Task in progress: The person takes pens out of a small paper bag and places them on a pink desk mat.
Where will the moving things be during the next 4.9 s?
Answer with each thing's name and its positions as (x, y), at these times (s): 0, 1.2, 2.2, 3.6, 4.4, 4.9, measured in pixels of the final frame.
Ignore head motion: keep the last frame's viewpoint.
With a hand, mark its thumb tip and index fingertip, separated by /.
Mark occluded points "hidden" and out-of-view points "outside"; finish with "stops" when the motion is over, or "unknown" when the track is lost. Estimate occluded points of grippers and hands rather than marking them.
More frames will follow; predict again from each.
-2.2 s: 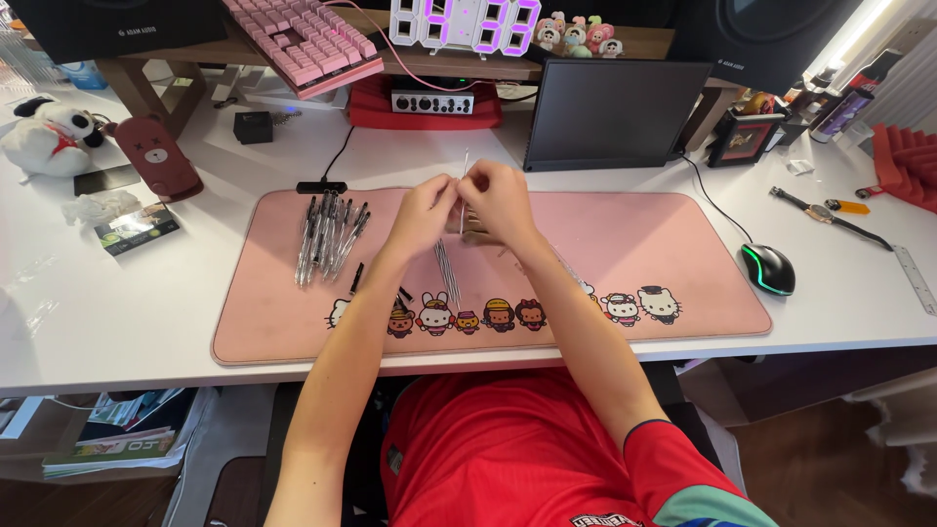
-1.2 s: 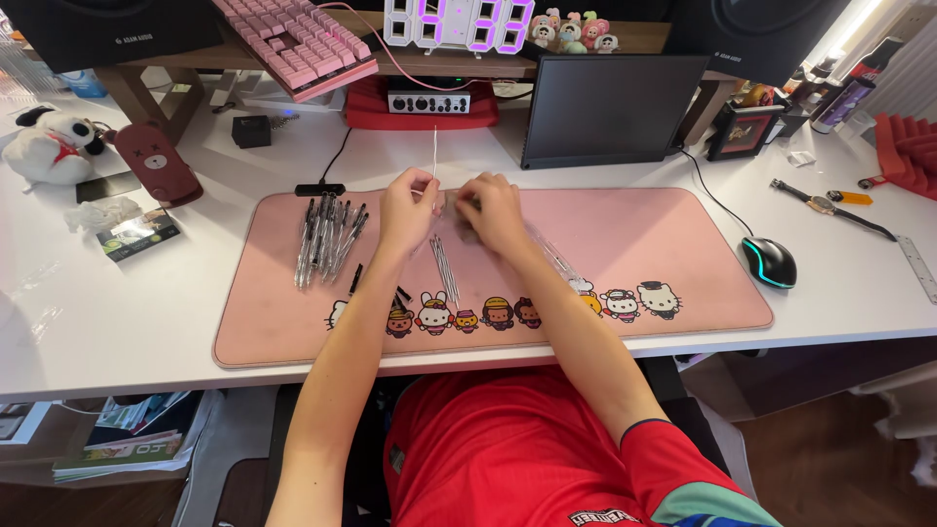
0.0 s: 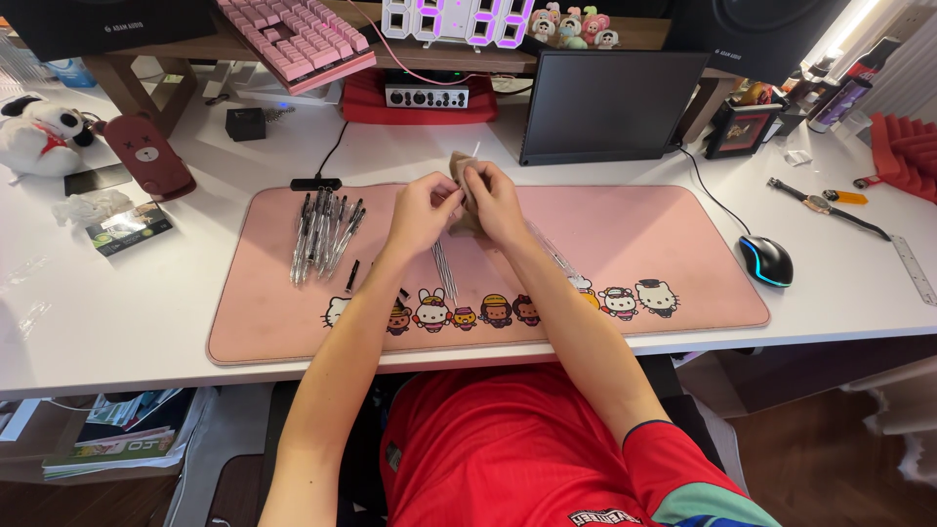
thin white pen refill: (467, 174) (468, 180) (468, 184) (459, 181) (448, 211) (465, 179)
left hand: (460, 196)/(461, 194) (463, 195)/(462, 194) (466, 198)/(465, 189) (469, 187)/(474, 179) (466, 187)/(463, 196) (467, 195)/(460, 187)
right hand: (470, 167)/(463, 175) (478, 161)/(472, 169) (479, 164)/(472, 176) (498, 159)/(487, 165) (467, 175)/(459, 182) (479, 163)/(472, 169)

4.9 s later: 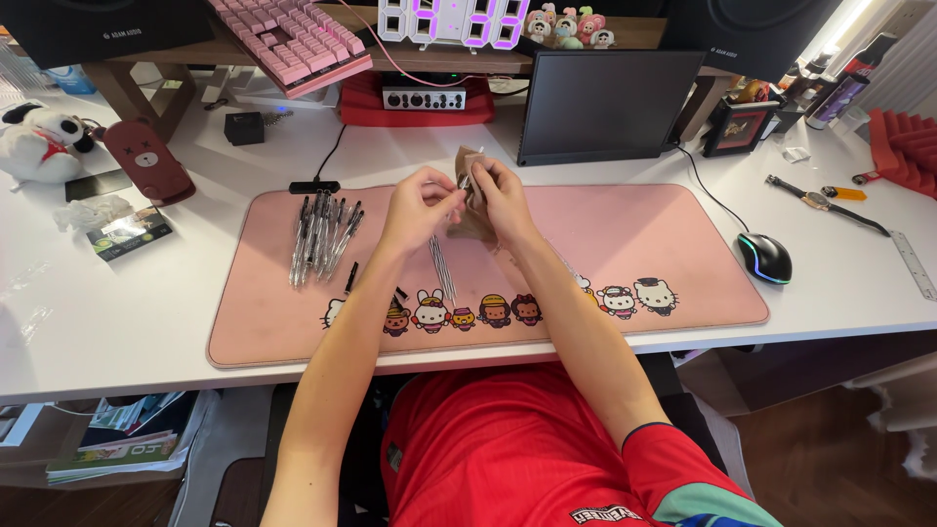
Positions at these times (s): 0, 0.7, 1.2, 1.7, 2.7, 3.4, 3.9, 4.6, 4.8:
thin white pen refill: (463, 180) (463, 180) (466, 181) (473, 190) (472, 193) (473, 192) (464, 185) (466, 181) (452, 165)
left hand: (464, 195)/(458, 187) (461, 196)/(458, 193) (460, 198)/(459, 195) (467, 200)/(465, 197) (470, 206)/(468, 204) (469, 206)/(469, 203) (463, 200)/(463, 198) (461, 196)/(463, 196) (447, 182)/(451, 183)
right hand: (477, 163)/(469, 169) (474, 166)/(468, 175) (471, 166)/(466, 178) (494, 155)/(488, 172) (487, 157)/(483, 175) (486, 158)/(481, 175) (475, 164)/(469, 177) (498, 154)/(493, 166) (489, 159)/(493, 162)

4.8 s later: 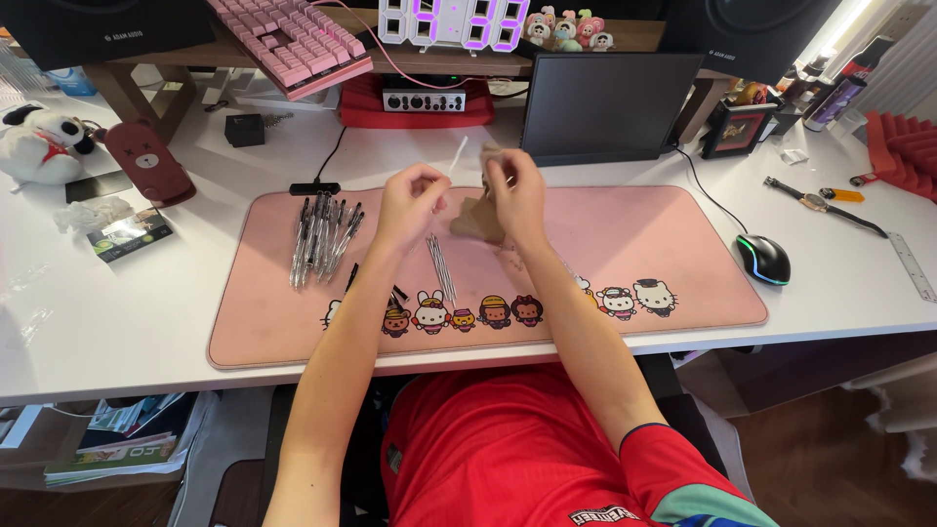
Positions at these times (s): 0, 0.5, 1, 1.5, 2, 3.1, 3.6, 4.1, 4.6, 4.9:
brown cloth: (480, 202) (461, 218) (476, 218) stops
thin white pen refill: (452, 165) (446, 164) (469, 185) (479, 186) (479, 189) (522, 160) (517, 161) (499, 169) (477, 182) (465, 193)
left hand: (448, 183)/(452, 184) (446, 177)/(449, 178) (465, 199)/(465, 198) (440, 192)/(432, 193) (428, 219)/(420, 213) (467, 207)/(470, 205) (469, 209)/(470, 206) (465, 209)/(468, 206) (462, 204)/(464, 203) (462, 200)/(464, 199)
right hand: (489, 160)/(493, 163) (452, 198)/(454, 192) (476, 167)/(472, 161) (490, 163)/(493, 152) (489, 166)/(493, 151) (547, 144)/(560, 133) (541, 144)/(553, 134) (519, 148)/(530, 135) (499, 154)/(504, 145) (491, 160)/(490, 155)

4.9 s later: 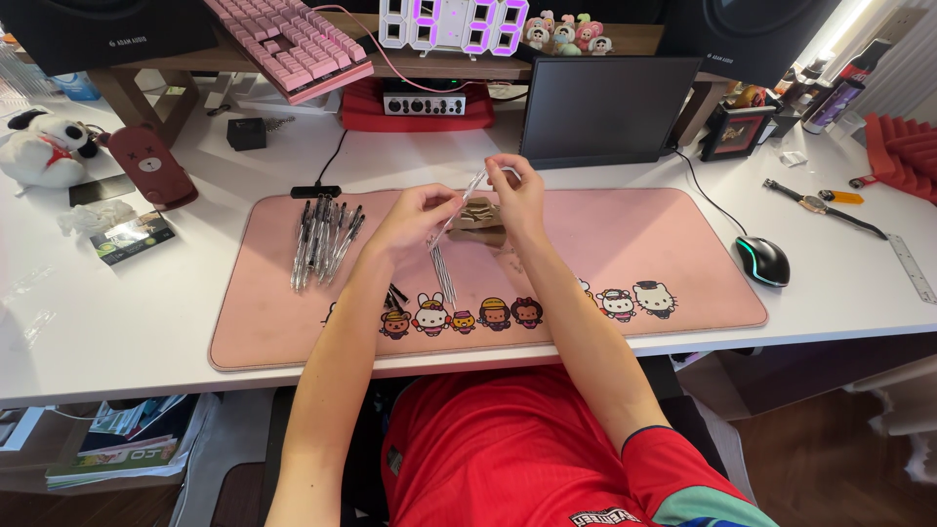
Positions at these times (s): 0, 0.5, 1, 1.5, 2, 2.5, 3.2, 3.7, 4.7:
brown cloth: (477, 220) (477, 220) (477, 220) (477, 220) (457, 215) (455, 216) (463, 209) stops
thin white pen refill: (466, 196) (458, 201) (455, 202) (442, 198) (414, 194) hidden hidden hidden hidden
clear pen barrel: (458, 206) (454, 206) (452, 206) (440, 202) (413, 197) (410, 203) (413, 218) stops
left hand: (463, 203)/(465, 201) (460, 198)/(462, 197) (460, 196)/(462, 195) (446, 188)/(446, 186) (411, 206)/(405, 204) (413, 216)/(404, 211) (399, 272)/(404, 270) (401, 298)/(404, 289) (408, 306)/(411, 297)
right hand: (491, 163)/(491, 159) (485, 165)/(478, 165) (483, 165)/(477, 166) (472, 175)/(470, 162) (451, 220)/(456, 207) (457, 219)/(456, 211) (466, 197)/(469, 194) stops

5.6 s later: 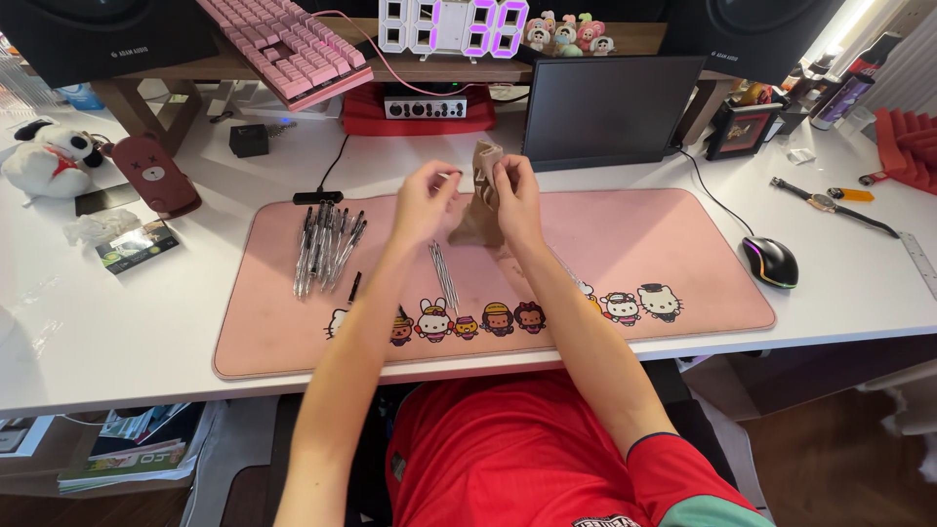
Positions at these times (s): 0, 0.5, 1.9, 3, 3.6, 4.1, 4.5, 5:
black pen cap: (445, 176) (462, 186) (460, 191) (462, 191) (463, 188) (436, 172) (434, 173) (457, 185)
left hand: (459, 178)/(461, 174) (468, 188)/(464, 184) (467, 195)/(459, 192) (456, 181)/(459, 194) (459, 184)/(458, 180) (446, 174)/(447, 170) (435, 169)/(441, 162) (456, 182)/(448, 176)
right hand: (502, 165)/(499, 168) (476, 170)/(469, 176) (478, 170)/(479, 186) (470, 174)/(470, 186) (473, 174)/(469, 188) (460, 178)/(463, 184) (478, 172)/(480, 176) (464, 177)/(465, 185)

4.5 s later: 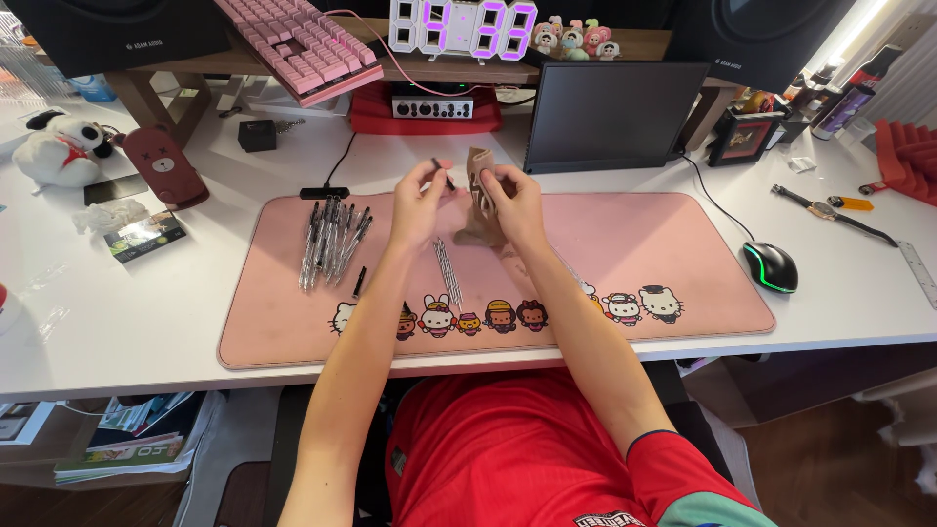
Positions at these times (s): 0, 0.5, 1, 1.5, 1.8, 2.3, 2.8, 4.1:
black pen cap: (441, 173) (463, 185) (471, 183) stops
left hand: (441, 168)/(447, 162) (462, 182)/(454, 176) (468, 187)/(464, 182) (463, 185)/(461, 179) (465, 189)/(463, 181) stops

